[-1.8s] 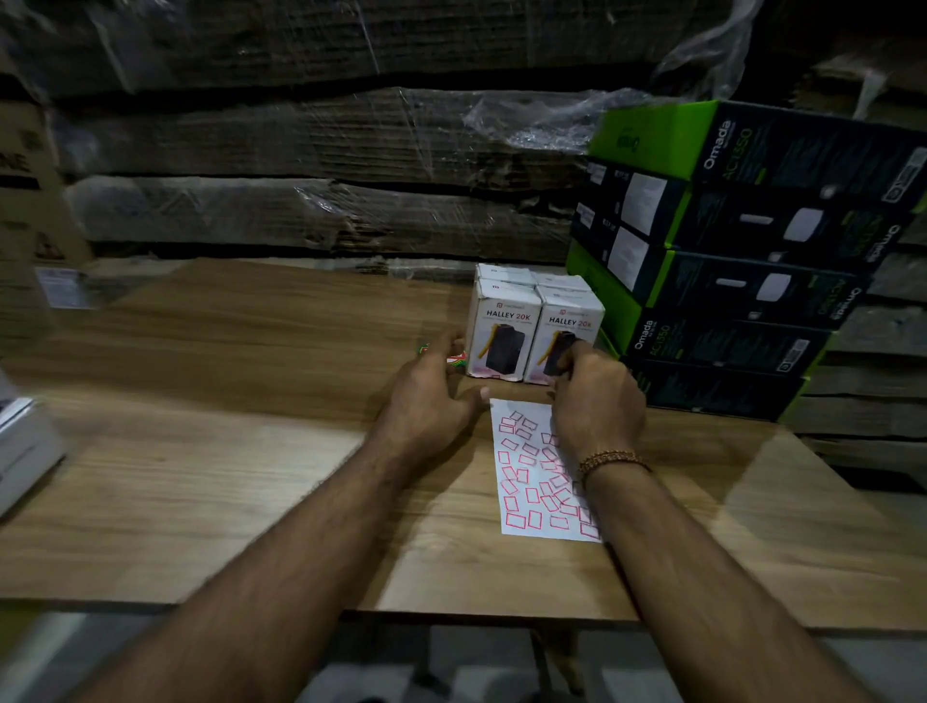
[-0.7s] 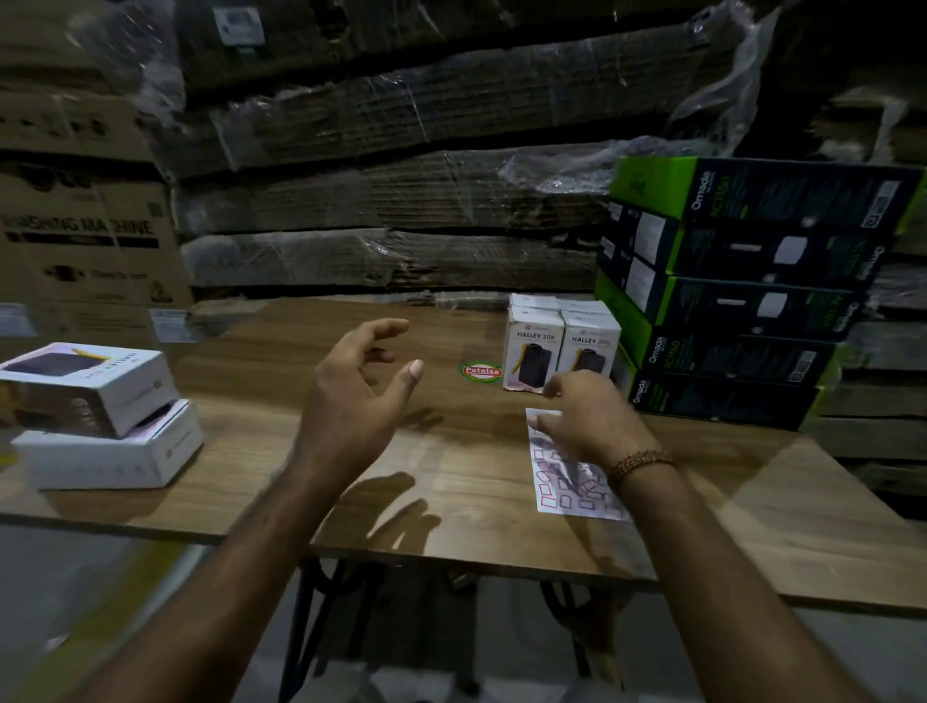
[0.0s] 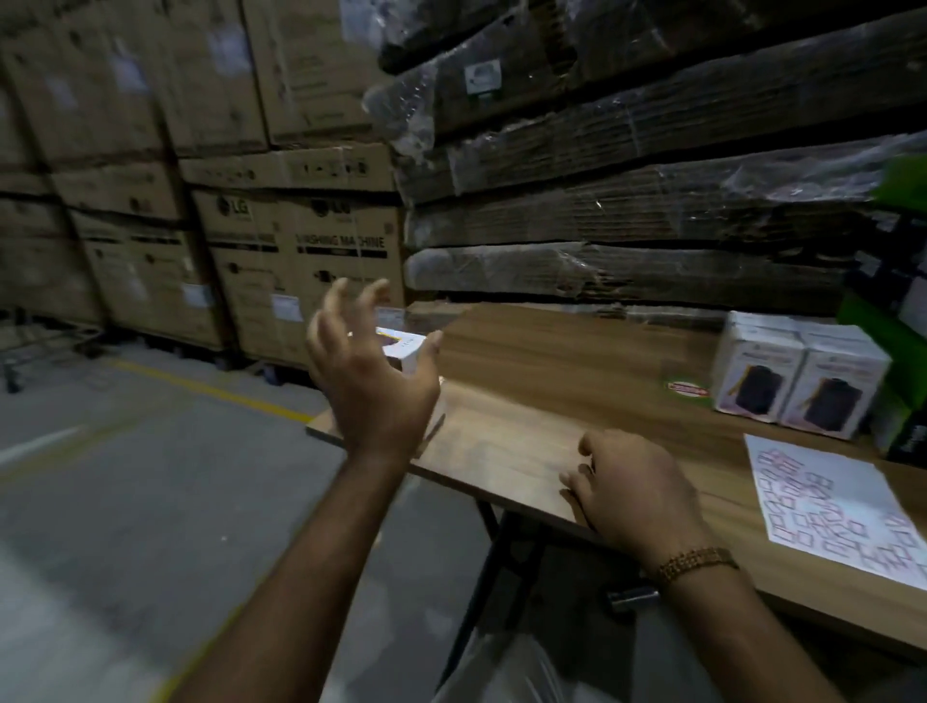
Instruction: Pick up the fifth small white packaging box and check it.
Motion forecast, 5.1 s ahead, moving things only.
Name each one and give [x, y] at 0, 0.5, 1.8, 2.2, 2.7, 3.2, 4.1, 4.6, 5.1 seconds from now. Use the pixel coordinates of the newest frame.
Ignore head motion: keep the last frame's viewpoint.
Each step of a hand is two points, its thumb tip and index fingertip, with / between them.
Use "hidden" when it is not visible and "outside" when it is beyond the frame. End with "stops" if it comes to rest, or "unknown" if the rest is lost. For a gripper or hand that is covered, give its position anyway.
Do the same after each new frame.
small white packaging box: [401, 349] [385, 353] [629, 426] [637, 434] [639, 431] [630, 436] [654, 441] [648, 436] [646, 433]
left hand: [435, 333]/[380, 288] [420, 358]/[363, 326] [610, 394]/[619, 405] [640, 436]/[615, 414] [634, 441]/[581, 380] [601, 397]/[613, 426] [616, 411]/[625, 413] [618, 480]/[605, 402] [618, 482]/[608, 405]
right hand: [564, 459]/[582, 451] [561, 468]/[585, 471] [643, 451]/[677, 389] [641, 465]/[674, 401] [651, 442]/[681, 421] [649, 445]/[676, 408] [676, 431]/[687, 407] [641, 488]/[687, 403] [642, 485]/[685, 404]

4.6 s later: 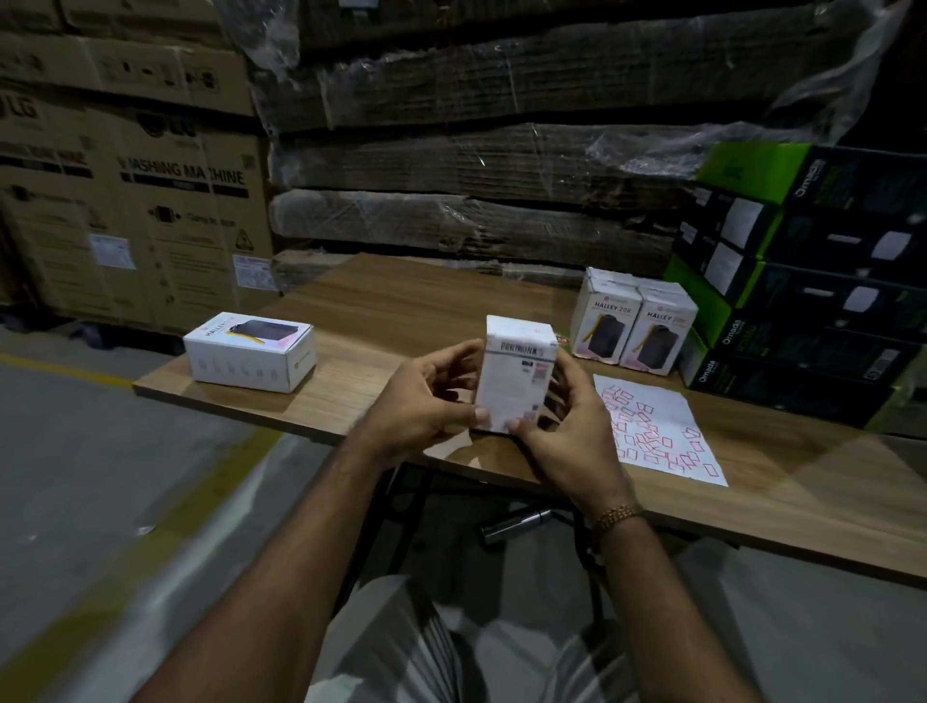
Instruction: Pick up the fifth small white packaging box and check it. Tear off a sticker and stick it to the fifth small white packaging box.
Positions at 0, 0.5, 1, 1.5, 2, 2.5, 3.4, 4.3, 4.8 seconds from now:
white sheet of red-bordered stickers: [656, 429] [656, 429] [656, 429] [656, 429] [672, 426] [669, 424] [673, 421] [676, 424] [683, 425]
left hand: [488, 417]/[478, 345] [488, 419]/[481, 348] [490, 366]/[430, 316] [647, 429]/[660, 402] [624, 437]/[655, 415] [626, 438]/[662, 412] [673, 433]/[658, 421] [677, 450]/[670, 418] [669, 435]/[668, 409]
right hand: [508, 423]/[549, 343] [509, 420]/[547, 345] [671, 409]/[652, 387] [739, 437]/[710, 420] [717, 434]/[700, 415] [713, 441]/[694, 430] [700, 439]/[693, 440] [704, 427]/[697, 433] [718, 423]/[707, 427]

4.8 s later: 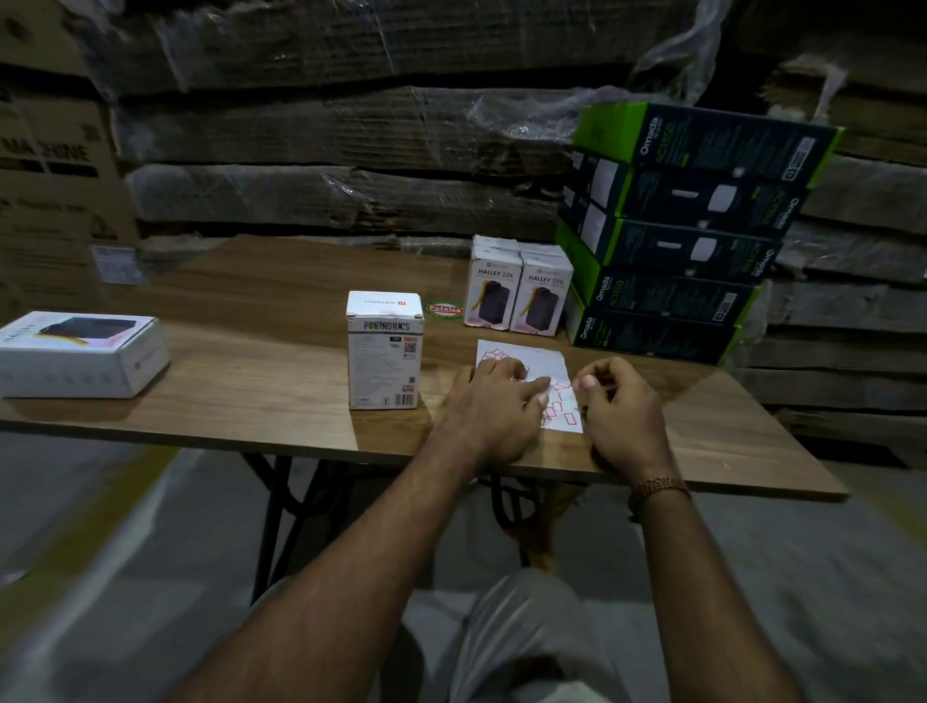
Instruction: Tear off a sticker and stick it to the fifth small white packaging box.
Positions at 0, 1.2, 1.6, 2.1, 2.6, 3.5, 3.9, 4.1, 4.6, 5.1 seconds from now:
white sheet of red-bordered stickers: [543, 381] [470, 382] stops
small red-bordered sticker: [578, 383] [440, 335] [380, 312] [378, 315] [377, 314] [378, 315] [379, 317] [392, 311] [379, 313] [373, 312]
left hand: [546, 393]/[548, 368] [365, 328]/[367, 303] [366, 332]/[367, 303] [365, 334]/[362, 300] [370, 327]/[362, 301] [372, 325]/[359, 292] [371, 328]/[367, 291] [377, 315]/[376, 303] [375, 348]/[357, 291] [377, 352]/[353, 284]
right hand: [590, 376]/[580, 381] [445, 330]/[445, 332] [387, 303]/[389, 304] [386, 310]/[388, 309] [388, 309]/[387, 306] [394, 319]/[388, 306] [392, 319]/[391, 303] [402, 314]/[400, 298] [379, 315]/[388, 304] [376, 311]/[381, 301]

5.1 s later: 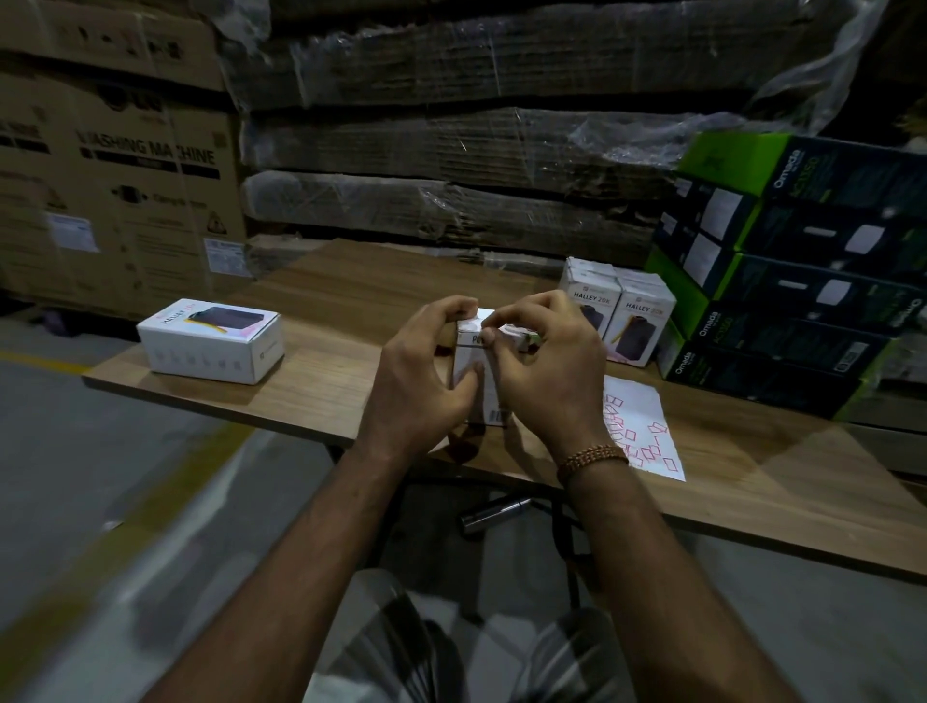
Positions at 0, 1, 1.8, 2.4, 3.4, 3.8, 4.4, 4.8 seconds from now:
small white packaging box: [481, 368] [484, 371] [485, 371] [487, 369] [507, 358] [509, 345] [510, 351] [510, 371]
left hand: [483, 368]/[467, 300] [483, 366]/[472, 308] [485, 327]/[474, 298] [487, 339]/[479, 293] [479, 377]/[471, 323] [482, 353]/[470, 321] [470, 316]/[473, 326] [504, 334]/[482, 346]
right hand: [488, 329]/[494, 319] [493, 332]/[492, 322] [503, 329]/[506, 321] [500, 333]/[507, 318] [505, 391]/[546, 323] [507, 369]/[560, 321] [523, 340]/[531, 329] [542, 308]/[534, 353]

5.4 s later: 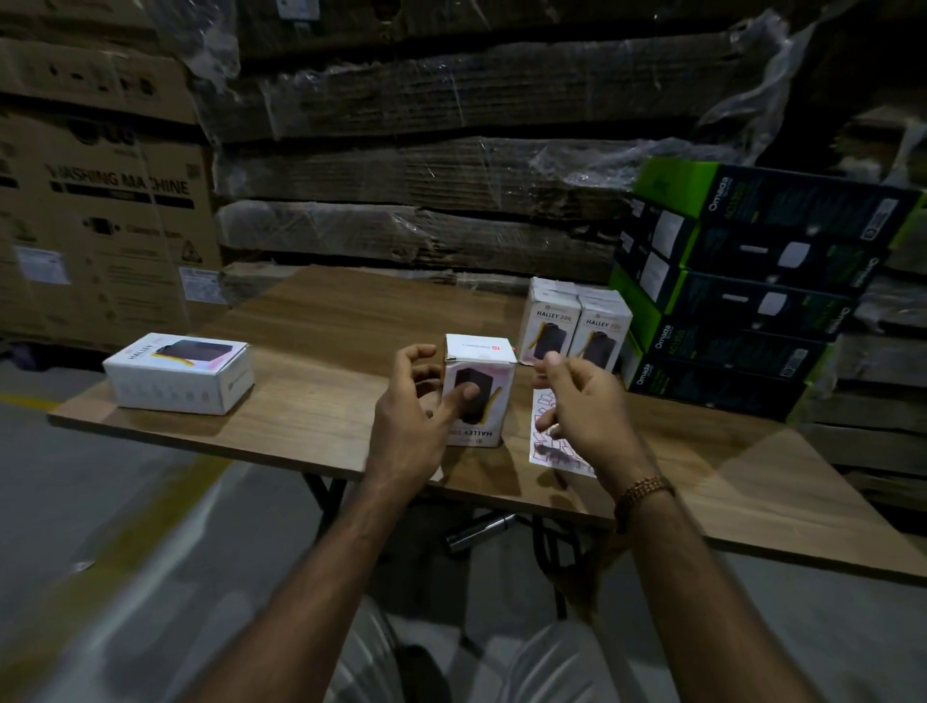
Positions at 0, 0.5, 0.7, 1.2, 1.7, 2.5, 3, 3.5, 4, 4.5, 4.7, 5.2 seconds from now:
small white packaging box: [478, 390] [499, 389] [499, 389] [499, 389] [499, 389] [499, 389] [499, 389] [499, 389] [499, 389] [499, 389] [499, 389] [477, 385]
white sheet of red-bordered stickers: [558, 438] [558, 438] [558, 438] [631, 441] [628, 449] [612, 462] [614, 465] [615, 463] [613, 463] [600, 460] stops
small red-bordered sticker: hidden hidden hidden hidden hidden hidden hidden hidden hidden [582, 408] [580, 391] [506, 349]
left hand: [478, 385]/[434, 346] [581, 431]/[572, 398] [580, 448]/[604, 404] [562, 440]/[561, 377] [585, 452]/[548, 342] [585, 455]/[537, 334] [591, 447]/[534, 338] [588, 452]/[536, 341] [593, 453]/[537, 338] [580, 414]/[576, 340] [524, 388]/[536, 361] [465, 372]/[452, 325]
right hand: [556, 352]/[537, 372] [646, 415]/[620, 399] [646, 430]/[617, 412] [618, 436]/[615, 411] [639, 426]/[623, 408] [585, 416]/[560, 409] [579, 411]/[566, 410] [581, 407]/[571, 406] [585, 398]/[577, 397] [589, 400]/[587, 400] [591, 386]/[589, 385] [519, 342]/[507, 326]

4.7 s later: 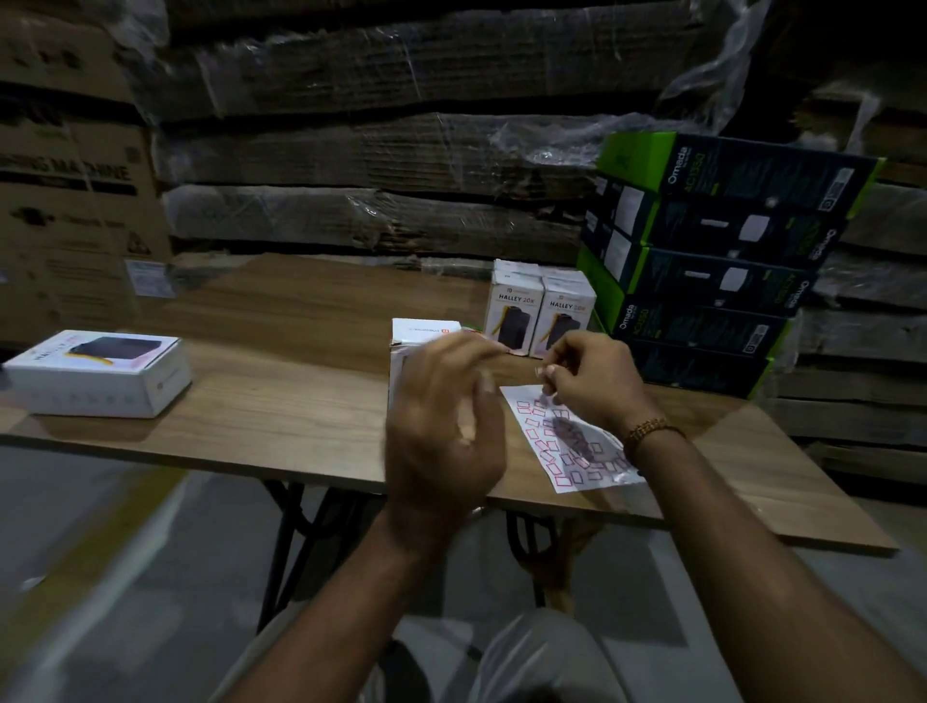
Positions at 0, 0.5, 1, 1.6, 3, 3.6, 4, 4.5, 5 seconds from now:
small white packaging box: [416, 348] [412, 373] [401, 379] [392, 382] stops
small red-bordered sticker: [542, 375] [458, 335] [432, 345] [420, 340] stops
left hand: [473, 375]/[484, 346] [414, 361]/[399, 311] [412, 368]/[409, 328] [412, 347]/[400, 315] [420, 351]/[382, 319] [398, 354]/[379, 320] stops
right hand: [553, 370]/[550, 369] [472, 327]/[458, 310] [438, 330]/[434, 331] [424, 325]/[424, 325] [435, 345]/[425, 336] [425, 343]/[428, 334] [427, 347]/[426, 334] [427, 343]/[428, 338] [434, 336]/[436, 336]

